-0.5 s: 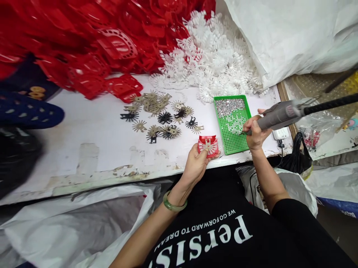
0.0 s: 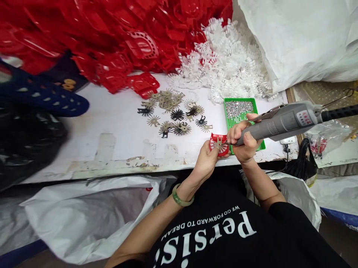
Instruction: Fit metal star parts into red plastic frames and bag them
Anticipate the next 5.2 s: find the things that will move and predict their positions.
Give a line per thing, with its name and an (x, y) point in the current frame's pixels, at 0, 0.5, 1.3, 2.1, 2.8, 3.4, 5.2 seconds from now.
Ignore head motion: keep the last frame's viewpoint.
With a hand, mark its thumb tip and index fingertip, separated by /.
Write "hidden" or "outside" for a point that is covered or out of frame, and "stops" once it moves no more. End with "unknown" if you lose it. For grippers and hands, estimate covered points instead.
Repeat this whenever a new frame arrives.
red plastic frame with metal star: (220, 145) (218, 144) (217, 144) (210, 152) hidden hidden hidden
gray electric screwdriver: (280, 124) (271, 125) (269, 127) (254, 122) (310, 100) (249, 21) (249, 21)
pile of metal star parts: (172, 113) (172, 113) (172, 113) (172, 113) (172, 113) (169, 113) (149, 116)
left hand: (224, 143)/(220, 141) (222, 141)/(218, 140) (218, 144)/(216, 142) (214, 149)/(212, 149) (131, 143)/(134, 136) (168, 113)/(172, 109) unknown
right hand: (245, 132)/(244, 120) (239, 132)/(241, 110) (237, 134)/(238, 119) (227, 147)/(219, 127) (278, 111)/(289, 106) (180, 126)/(183, 113) (163, 102)/(158, 95)

